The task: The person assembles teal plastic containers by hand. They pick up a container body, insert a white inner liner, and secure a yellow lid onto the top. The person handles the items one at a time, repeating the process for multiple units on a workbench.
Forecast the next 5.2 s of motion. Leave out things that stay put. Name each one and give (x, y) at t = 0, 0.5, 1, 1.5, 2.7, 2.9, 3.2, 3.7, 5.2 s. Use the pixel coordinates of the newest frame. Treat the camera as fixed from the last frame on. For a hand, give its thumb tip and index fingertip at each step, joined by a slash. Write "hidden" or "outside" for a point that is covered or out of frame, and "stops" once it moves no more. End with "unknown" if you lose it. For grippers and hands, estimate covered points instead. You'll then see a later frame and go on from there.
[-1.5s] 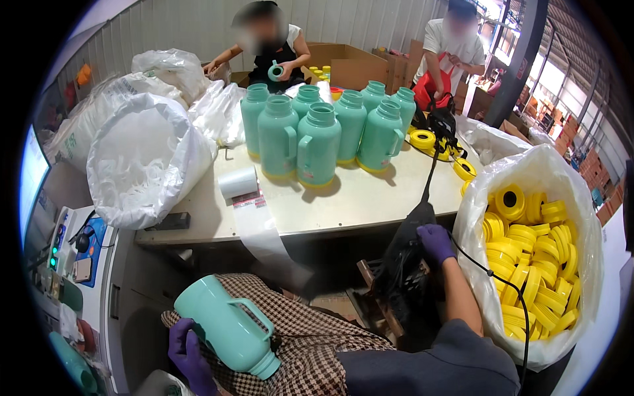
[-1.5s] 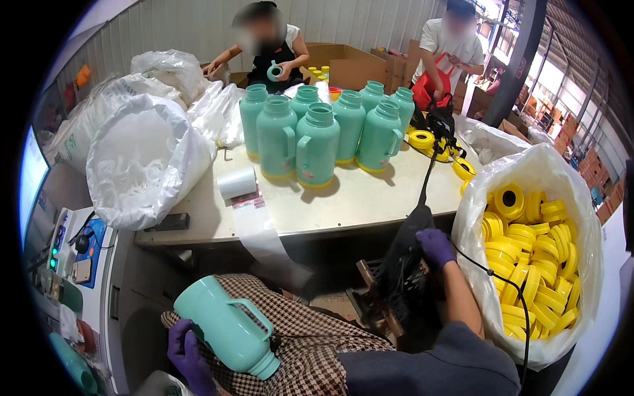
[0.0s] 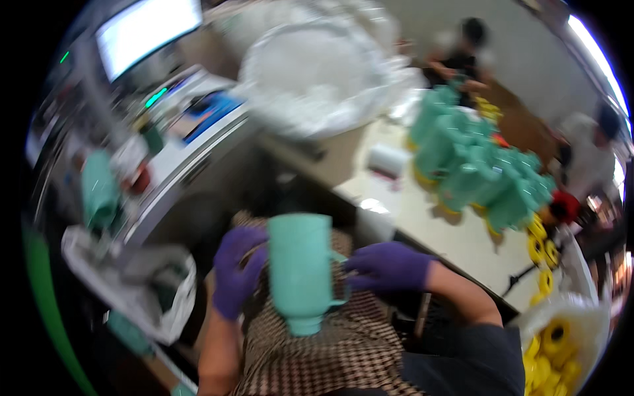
teal plastic flask body: (300, 269) (300, 238) (264, 218) (298, 193) (184, 295) (205, 307) (205, 292) (196, 302) (286, 263)
teal plastic sprue scrap: hidden hidden hidden (284, 150) (207, 304) hidden hidden hidden hidden
left hand: (256, 253)/(257, 240) (254, 215)/(244, 191) (247, 275)/(211, 236) (261, 261)/(232, 229) (229, 313)/(180, 277) (256, 312)/(220, 286) (255, 298)/(261, 277) (267, 308)/(249, 286) (281, 339)/(297, 327)
right hand: (349, 285)/(343, 275) (331, 241)/(330, 242) (282, 250)/(277, 229) (337, 205)/(315, 202) (254, 290)/(233, 269) (257, 323)/(233, 301) (276, 321)/(264, 315) (265, 306)/(252, 295) (393, 180)/(396, 175)

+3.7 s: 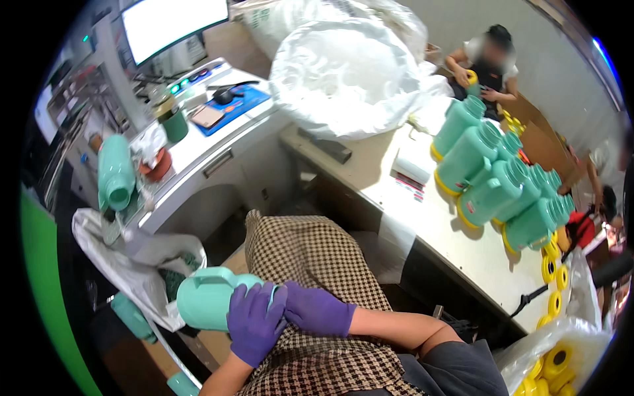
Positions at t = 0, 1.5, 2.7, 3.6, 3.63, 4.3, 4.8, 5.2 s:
teal plastic flask body: (220, 299) (316, 271) (322, 263) (236, 292) (239, 289) (232, 282) (237, 279) (240, 275)
small red and white sticker: hidden (439, 206) (331, 229) hidden hidden hidden hidden hidden
translucent white liner ring: hidden hidden hidden (353, 83) (354, 83) (278, 269) (345, 325) (301, 293)
left hand: (293, 315)/(280, 292) (300, 347)/(319, 337) (321, 341)/(343, 330) (256, 307)/(239, 305) (260, 307)/(242, 303) (245, 290)/(213, 259) (251, 290)/(215, 252) (255, 283)/(222, 242)
right hand: (290, 313)/(279, 300) (431, 202)/(435, 197) (334, 227)/(343, 215) (356, 99)/(353, 97) (357, 98)/(354, 96) (271, 271)/(287, 262) (345, 337)/(338, 330) (307, 313)/(288, 294)

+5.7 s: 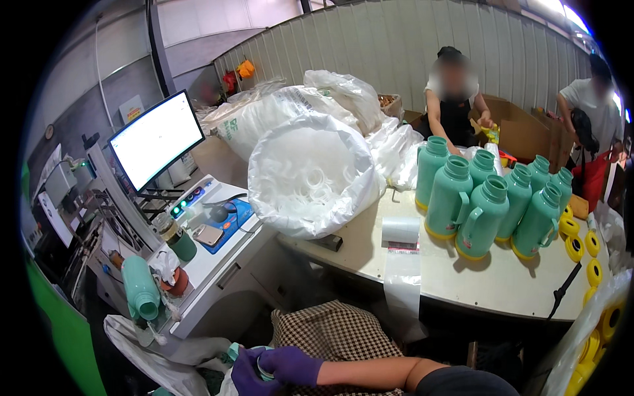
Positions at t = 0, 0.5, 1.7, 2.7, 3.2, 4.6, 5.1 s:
teal plastic flask body: (256, 364) (258, 360) (253, 360) (245, 367) outside (135, 293) (142, 302)
teal plastic flask body: (140, 287) (140, 287) (140, 287) (140, 287) (143, 279) (319, 370) (508, 265)
left hand: (287, 374)/(241, 343) (294, 373)/(252, 344) (312, 365)/(306, 341) (293, 374)/(266, 350) outside (170, 317)/(148, 314) (238, 368)/(225, 357)
right hand: (270, 371)/(268, 369) (272, 374)/(271, 374) (318, 377)/(306, 370) (317, 377)/(299, 371) (172, 304)/(164, 299) (332, 355)/(327, 298) (512, 247)/(543, 203)

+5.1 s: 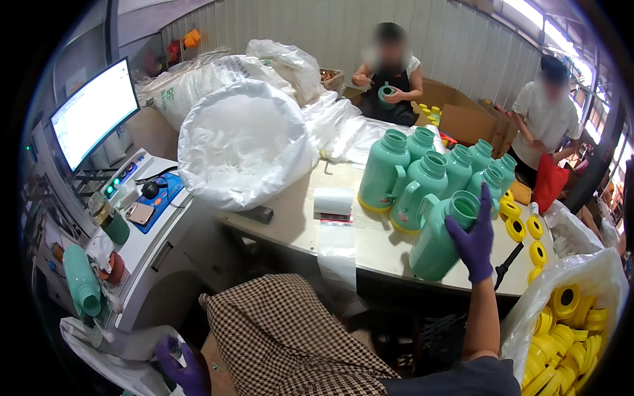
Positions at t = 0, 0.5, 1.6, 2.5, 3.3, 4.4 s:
teal plastic flask body: (443, 236) (316, 306) (261, 340) (227, 325) (233, 327) (236, 334)
yellow round lid: hidden hidden hidden (419, 257) (281, 273) (301, 296)
left hand: (180, 349)/(165, 337) (292, 343)/(252, 294) (213, 368)/(200, 345) (187, 360)/(183, 349) (193, 353)/(194, 344) (187, 360)/(180, 345)
right hand: (448, 221)/(481, 182) (298, 335)/(311, 276) (537, 308)/(544, 302) (447, 253)/(449, 237) (301, 280)/(290, 254) (302, 320)/(311, 271)

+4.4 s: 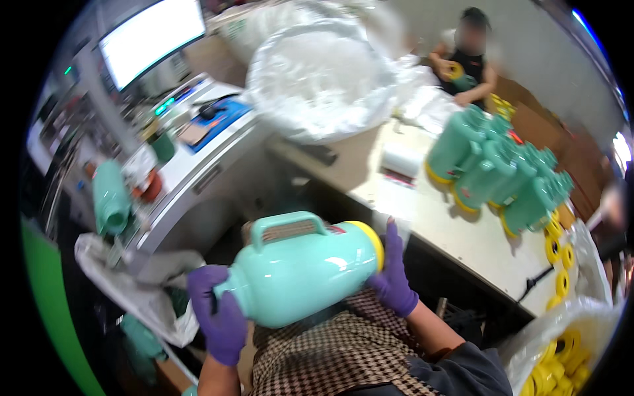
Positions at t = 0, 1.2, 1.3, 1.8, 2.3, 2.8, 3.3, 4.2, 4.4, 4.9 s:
teal plastic flask body: (144, 337) (144, 337) (144, 337) (138, 320) (142, 342) (250, 307) (245, 293) (214, 333) (220, 342) (229, 307)
left hand: (226, 294)/(222, 275) (216, 370)/(216, 365) (185, 368)/(183, 365) (146, 323)/(142, 322) (139, 366)/(137, 362) (234, 305)/(235, 296) (261, 312)/(230, 279) (264, 329)/(234, 309) (269, 345)/(250, 337) (268, 317)/(251, 317)
right hand: (365, 273)/(385, 224) (384, 233)/(384, 216) (359, 228)/(357, 223) (374, 238)/(360, 223) (331, 266)/(323, 249) (301, 322)/(296, 299) (306, 308)/(300, 295) (315, 271)/(303, 259) (210, 300)/(195, 297) (351, 88)/(355, 83)

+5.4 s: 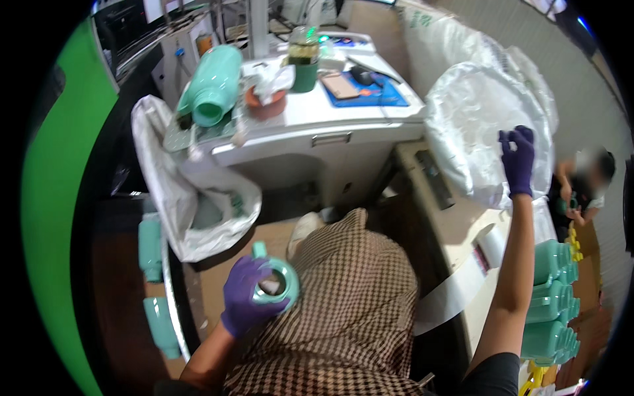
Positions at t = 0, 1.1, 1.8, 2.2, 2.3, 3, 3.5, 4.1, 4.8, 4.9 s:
teal plastic flask body: (271, 282) (275, 272) (293, 267) (291, 274) (294, 270) (364, 293) (353, 290) (365, 292) (362, 288) (353, 283)
roll of red stickers: (492, 246) (492, 246) (492, 246) (492, 246) (492, 246) (496, 240) (513, 214) stops
small red and white sticker: hidden hidden hidden hidden hidden hidden hidden (456, 280) (383, 263) (368, 239)
left hand: (287, 294)/(271, 274) (326, 303)/(323, 263) (330, 311)/(334, 268) (323, 312)/(319, 274) (323, 309)/(324, 269) (338, 348)/(343, 349) (325, 338)/(336, 344) (337, 344)/(347, 349) (323, 343)/(348, 359) (309, 341)/(325, 333)
right hand: (503, 134)/(507, 137) (321, 300)/(315, 292) (331, 312)/(318, 302) (329, 323)/(313, 309) (325, 322)/(309, 303) (475, 259)/(487, 247) (459, 289)/(467, 282) (459, 285)/(460, 283) (402, 261)/(424, 239) (424, 238)/(447, 220)

